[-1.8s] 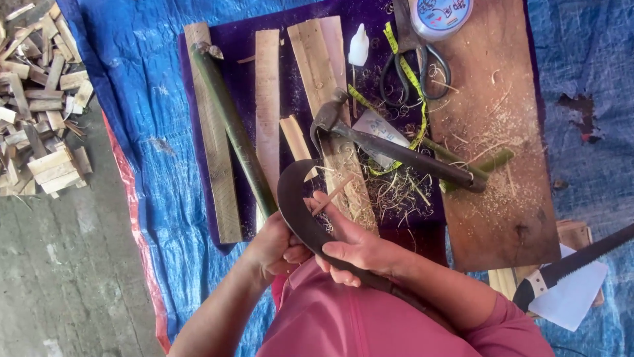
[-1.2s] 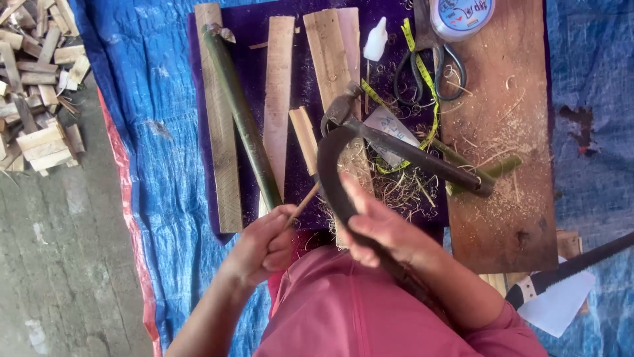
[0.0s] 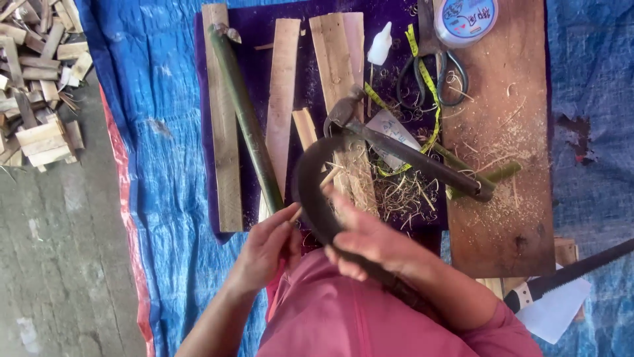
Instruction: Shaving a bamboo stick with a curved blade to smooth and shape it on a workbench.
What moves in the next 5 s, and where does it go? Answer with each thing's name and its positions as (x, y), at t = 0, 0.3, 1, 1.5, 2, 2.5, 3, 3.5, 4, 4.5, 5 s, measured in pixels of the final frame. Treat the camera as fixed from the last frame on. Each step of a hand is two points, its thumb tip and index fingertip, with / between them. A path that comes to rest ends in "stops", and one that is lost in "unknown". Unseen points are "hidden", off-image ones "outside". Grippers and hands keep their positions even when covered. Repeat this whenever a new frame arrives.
curved dark billhook knife: (331, 233) (332, 227) (308, 241) (322, 228) (354, 194) (314, 225) (299, 241) (319, 217) (304, 244) (322, 233) (325, 233)
thin bamboo stick: (312, 196) (311, 213) (310, 204) (292, 210) (286, 217) (292, 208) (300, 200) (288, 218) (301, 208) (308, 215) (312, 215)
left hand: (288, 224)/(305, 203) (286, 239)/(304, 217) (284, 228)/(292, 245) (273, 230)/(290, 217) (256, 245)/(271, 228) (268, 232)/(282, 218) (277, 223)/(292, 240) (270, 240)/(283, 234) (279, 215)/(290, 235) (291, 223)/(292, 247) (303, 230)/(306, 249)
right hand: (333, 236)/(319, 181) (335, 232)/(312, 213) (311, 245)/(292, 201) (320, 228)/(304, 183) (349, 194)/(341, 155) (323, 226)/(307, 192) (305, 246)/(289, 205) (320, 219)/(298, 199) (308, 247)/(287, 207) (328, 236)/(304, 208) (332, 236)/(304, 209)

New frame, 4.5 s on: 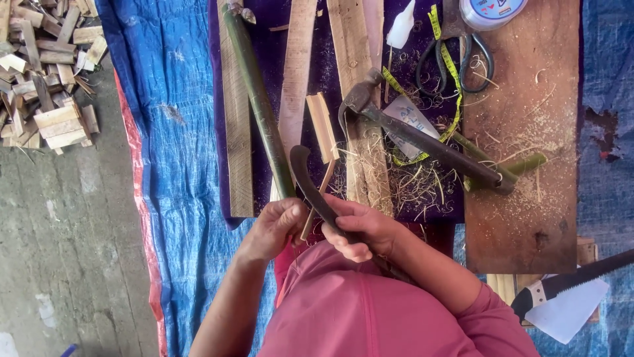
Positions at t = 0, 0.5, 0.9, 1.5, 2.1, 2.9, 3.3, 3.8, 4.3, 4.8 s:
curved dark billhook knife: (333, 219) (336, 218) (336, 217) (342, 217) (371, 183) (401, 174) (326, 215) (335, 208) (312, 234) (313, 229)
thin bamboo stick: (319, 200) (323, 200) (324, 198) (332, 189) (313, 202) (290, 190) (325, 172) (299, 199) (317, 192) (312, 194)
left hand: (301, 207)/(301, 232) (314, 216)/(316, 235) (321, 227)/(328, 246) (324, 224)/(327, 232) (289, 228)/(304, 224) (275, 226)/(286, 205) (302, 199)/(313, 207) (275, 217)/(292, 214) (294, 208)/(306, 226) (289, 217)/(305, 223)
right hand: (339, 222)/(315, 192) (343, 222)/(316, 194) (344, 220)/(316, 193) (350, 222)/(328, 188) (372, 195)/(356, 154) (405, 179)/(391, 127) (332, 222)/(330, 173) (341, 208)/(327, 162) (313, 237)/(294, 195) (317, 238)/(301, 187)

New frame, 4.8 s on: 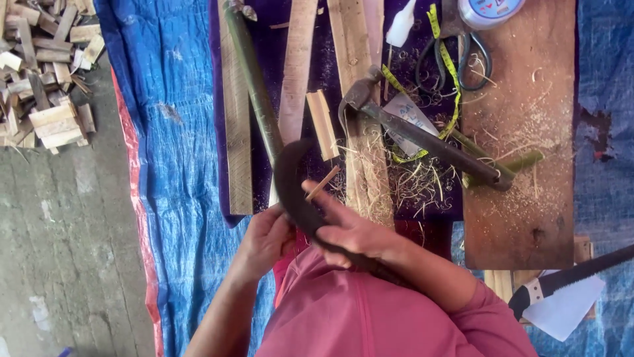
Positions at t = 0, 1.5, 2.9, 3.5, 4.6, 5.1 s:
curved dark billhook knife: (315, 226) (327, 203) (315, 218) (308, 229) (319, 225) (307, 228)
thin bamboo stick: (314, 191) (298, 203) (314, 194) (310, 195) (298, 225) (302, 199)
left hand: (291, 214)/(307, 221) (277, 226)/(294, 208) (287, 218)/(302, 219) (290, 216)/(299, 229) (290, 228)/(287, 251) (283, 214)/(295, 227)
right hand: (320, 235)/(303, 184) (333, 204)/(316, 172) (320, 223)/(300, 206) (311, 234)/(298, 192) (320, 232)/(299, 206) (312, 236)/(302, 181)

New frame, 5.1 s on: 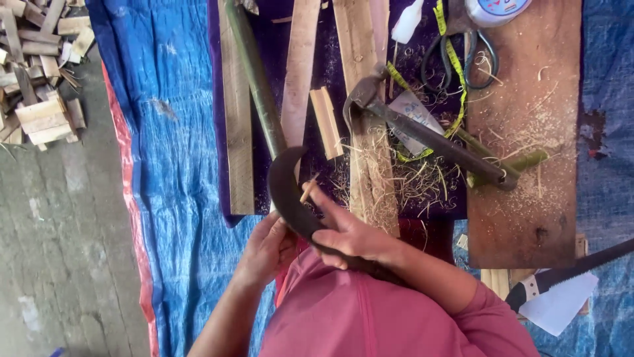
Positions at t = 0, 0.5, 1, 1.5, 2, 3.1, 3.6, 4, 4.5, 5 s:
curved dark billhook knife: (311, 229) (340, 191) (318, 225) (314, 229) (319, 226) (346, 196) (313, 231) (369, 182) (318, 229) (327, 223)
thin bamboo stick: (304, 198) (297, 230) (308, 194) (302, 191) (318, 195) (300, 206) (313, 194) (289, 211) (312, 196) (311, 190)
left hand: (285, 214)/(297, 227) (281, 243)/(298, 253) (288, 217)/(298, 212) (279, 211)/(293, 207) (299, 212)/(307, 226) (274, 230)/(292, 215) (301, 222)/(313, 231) (270, 247)/(278, 223) (296, 227)/(306, 234) (285, 224)/(303, 215)
right hand: (317, 237)/(305, 181) (348, 198)/(341, 159) (317, 235)/(315, 177) (316, 235)/(313, 177) (323, 232)/(312, 182) (349, 202)/(335, 158) (320, 235)/(303, 185) (368, 187)/(351, 141) (325, 232)/(300, 193) (329, 229)/(314, 173)

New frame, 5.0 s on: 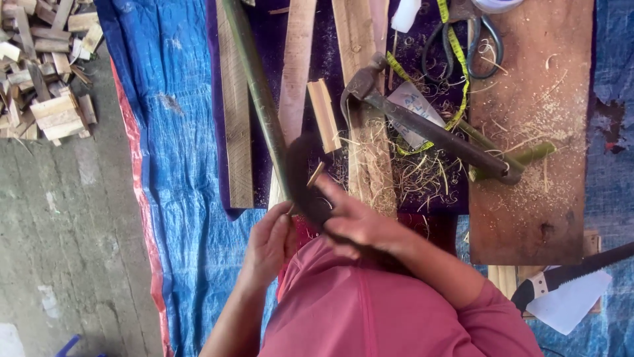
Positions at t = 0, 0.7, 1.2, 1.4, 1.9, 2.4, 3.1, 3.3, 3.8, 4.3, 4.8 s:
curved dark billhook knife: (323, 218) (319, 222) (352, 189) (307, 230) (317, 222) (311, 230) (308, 235) (370, 175) (342, 209) (351, 209) (355, 209)
thin bamboo stick: (309, 185) (305, 187) (295, 198) (309, 192) (311, 190) (306, 196) (312, 202) (299, 225) (326, 216) (335, 207) (347, 206)
left hand: (283, 219)/(302, 210) (286, 218)/(294, 199) (277, 229)/(286, 209) (289, 221)/(300, 222) (286, 211)/(307, 223) (290, 206)/(302, 216) (288, 219)/(301, 229) (278, 238)/(290, 246) (318, 226)/(324, 233) (310, 195)/(318, 207) (344, 214)/(347, 200)
right hand: (325, 224)/(311, 168) (322, 228)/(304, 178) (356, 196)/(334, 146) (314, 232)/(293, 191) (321, 226)/(320, 168) (319, 234)/(297, 191) (318, 235)/(294, 200) (370, 175)/(354, 145) (349, 210)/(317, 180) (360, 212)/(330, 180) (364, 214)/(334, 178)

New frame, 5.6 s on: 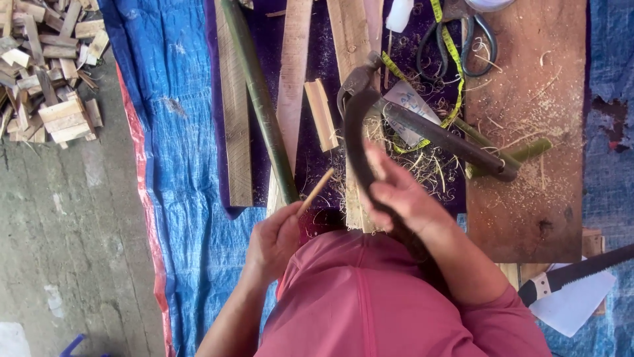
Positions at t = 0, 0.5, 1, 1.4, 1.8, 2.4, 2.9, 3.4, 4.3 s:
curved dark billhook knife: (368, 183) (338, 205) (337, 209) (328, 225) (328, 229) (333, 216) (335, 201) (313, 224) (333, 189)
thin bamboo stick: (314, 194) (329, 185) (330, 190) (318, 175) (311, 171) (326, 190) (310, 211) (309, 193) (302, 220)
left hand: (292, 220)/(308, 217) (302, 216)/(315, 199) (314, 224)/(326, 215) (320, 207)/(317, 212) (320, 204)/(318, 205) (309, 227)/(310, 224) (299, 233)/(315, 227) (288, 223)/(307, 223) (279, 245)/(289, 261)
right hand: (366, 182)/(355, 136) (343, 206)/(321, 186) (341, 210)/(318, 182) (330, 229)/(309, 187) (333, 237)/(314, 186) (337, 221)/(318, 183) (340, 205)/(322, 189) (319, 231)/(301, 186) (341, 200)/(325, 174)

